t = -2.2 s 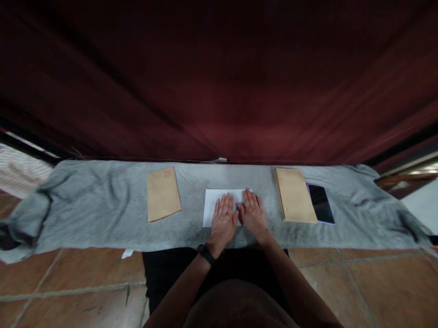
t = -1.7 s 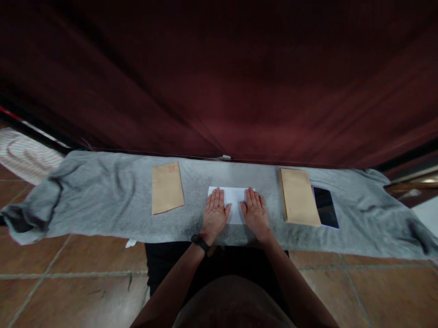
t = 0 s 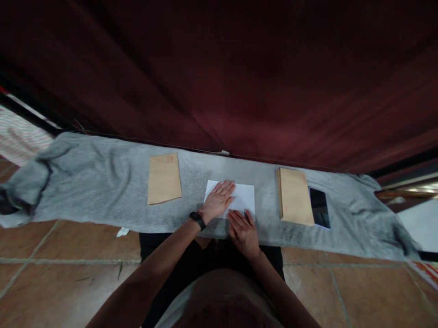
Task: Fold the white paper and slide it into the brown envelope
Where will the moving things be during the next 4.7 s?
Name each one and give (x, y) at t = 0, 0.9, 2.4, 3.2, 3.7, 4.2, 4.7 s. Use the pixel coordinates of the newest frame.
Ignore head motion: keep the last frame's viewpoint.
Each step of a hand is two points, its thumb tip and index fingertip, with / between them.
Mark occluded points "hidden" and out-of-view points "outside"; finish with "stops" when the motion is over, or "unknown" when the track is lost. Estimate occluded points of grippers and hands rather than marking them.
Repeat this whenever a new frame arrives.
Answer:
left hand: (233, 199)/(236, 188) (221, 227)/(223, 216) (232, 229)/(236, 213) (231, 229)/(233, 215) (233, 221)/(232, 206) (233, 204)/(230, 189) (226, 200)/(222, 185)
right hand: (232, 226)/(226, 216) (218, 214)/(211, 208) (241, 199)/(242, 187) (229, 206)/(233, 193) (236, 207)/(241, 193) stops

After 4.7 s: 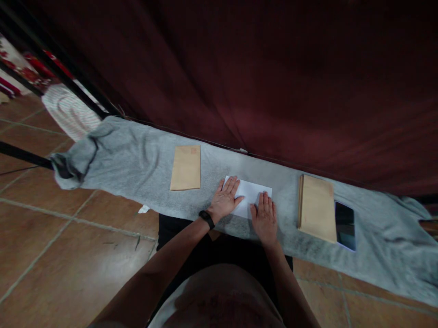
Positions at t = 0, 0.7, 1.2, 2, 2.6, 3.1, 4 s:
folded white paper: (246, 200) (246, 200) (246, 200) (246, 194) (248, 185) (244, 194) (243, 196)
left hand: (243, 198)/(239, 182) (242, 197)/(239, 181) (232, 193)/(228, 180) (231, 187)/(225, 191) (242, 205)/(245, 203) (234, 220)/(241, 220) (235, 220)/(244, 217)
right hand: (253, 207)/(262, 194) (252, 210)/(257, 196) (255, 211)/(262, 198) (259, 210)/(266, 198) (267, 212)/(273, 199) (256, 206)/(251, 196) (240, 186)/(237, 176)

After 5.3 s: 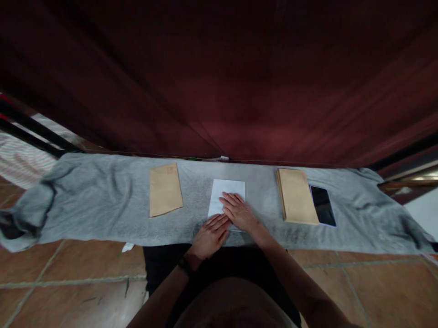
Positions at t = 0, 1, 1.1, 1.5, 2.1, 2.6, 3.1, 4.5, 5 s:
left hand: (226, 231)/(232, 223) (226, 233)/(234, 225) (228, 233)/(234, 225) (241, 225)/(236, 206) (227, 226)/(217, 208) (235, 210)/(231, 194) (229, 194)/(222, 181) (226, 225)/(225, 208) (220, 227)/(217, 210)
right hand: (224, 210)/(220, 200) (235, 223)/(232, 211) (235, 224)/(232, 212) (239, 226)/(233, 210) (235, 225)/(232, 212) (235, 225)/(232, 212) (235, 224)/(232, 211) (232, 236)/(239, 216) (242, 232)/(246, 213)

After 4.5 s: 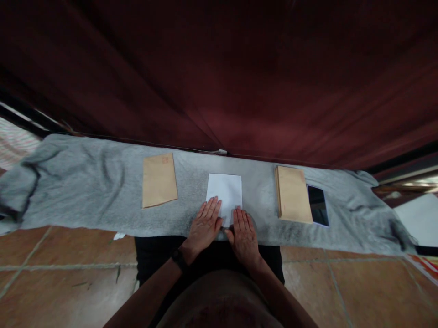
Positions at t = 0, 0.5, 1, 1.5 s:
left hand: (221, 219)/(221, 202) (215, 221)/(213, 204) (215, 211)/(215, 196) (225, 200)/(222, 186)
right hand: (226, 230)/(234, 211) (236, 227)/(242, 209) (222, 205)/(222, 191) (224, 196)/(225, 184)

